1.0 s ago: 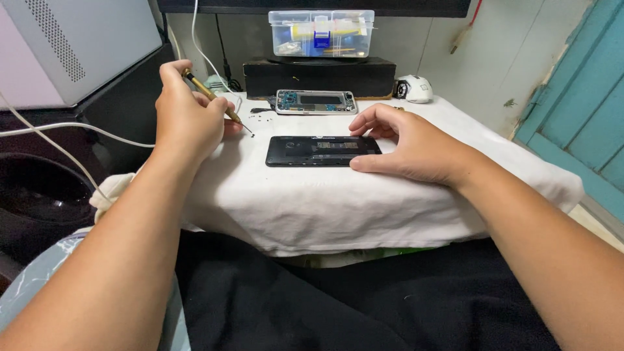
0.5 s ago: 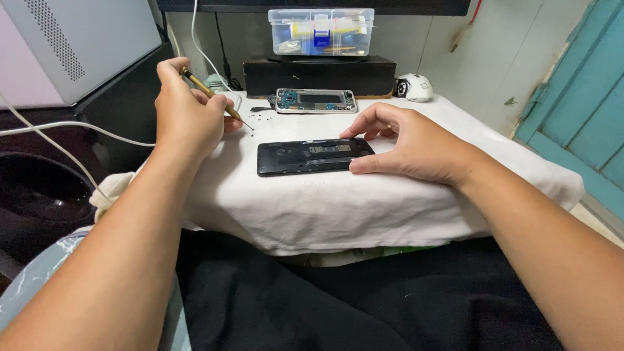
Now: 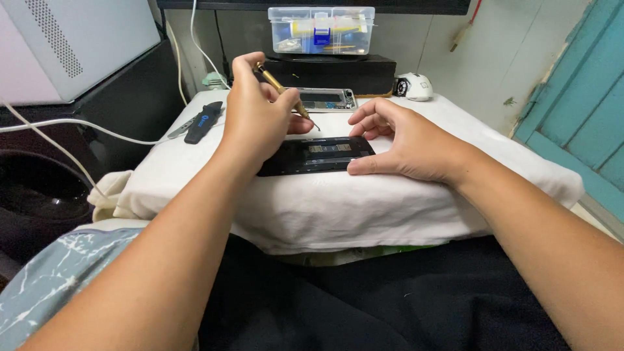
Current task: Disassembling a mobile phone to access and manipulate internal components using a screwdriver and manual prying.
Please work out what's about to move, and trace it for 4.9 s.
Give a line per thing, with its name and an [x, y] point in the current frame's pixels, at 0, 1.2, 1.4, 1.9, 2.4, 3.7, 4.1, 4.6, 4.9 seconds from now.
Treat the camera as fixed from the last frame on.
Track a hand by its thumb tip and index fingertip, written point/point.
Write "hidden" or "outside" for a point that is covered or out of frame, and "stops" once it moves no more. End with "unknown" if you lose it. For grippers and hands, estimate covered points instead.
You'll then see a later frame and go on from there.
gold precision screwdriver: [286, 96] [313, 104] [313, 104] [321, 96] [348, 91] [345, 91] [347, 91] [347, 91] [296, 92]
left hand: [293, 91]/[264, 61] [319, 97]/[296, 76] [320, 97]/[298, 78] [325, 96]/[311, 60] [342, 96]/[366, 45] [350, 90]/[360, 49] [351, 93]/[365, 49] [351, 100]/[363, 52] [283, 70]/[274, 21]

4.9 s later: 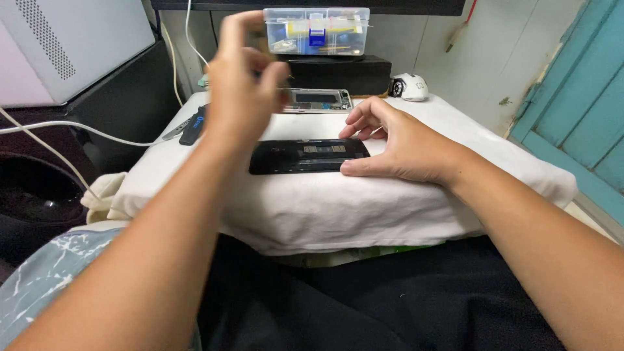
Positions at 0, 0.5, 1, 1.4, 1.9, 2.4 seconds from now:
gold precision screwdriver: [291, 94] [219, 95] stops
left hand: [278, 71]/[267, 22] [219, 91]/[202, 59] [214, 90]/[201, 58] [216, 93]/[201, 59] [220, 93]/[204, 64] [218, 93]/[204, 64]

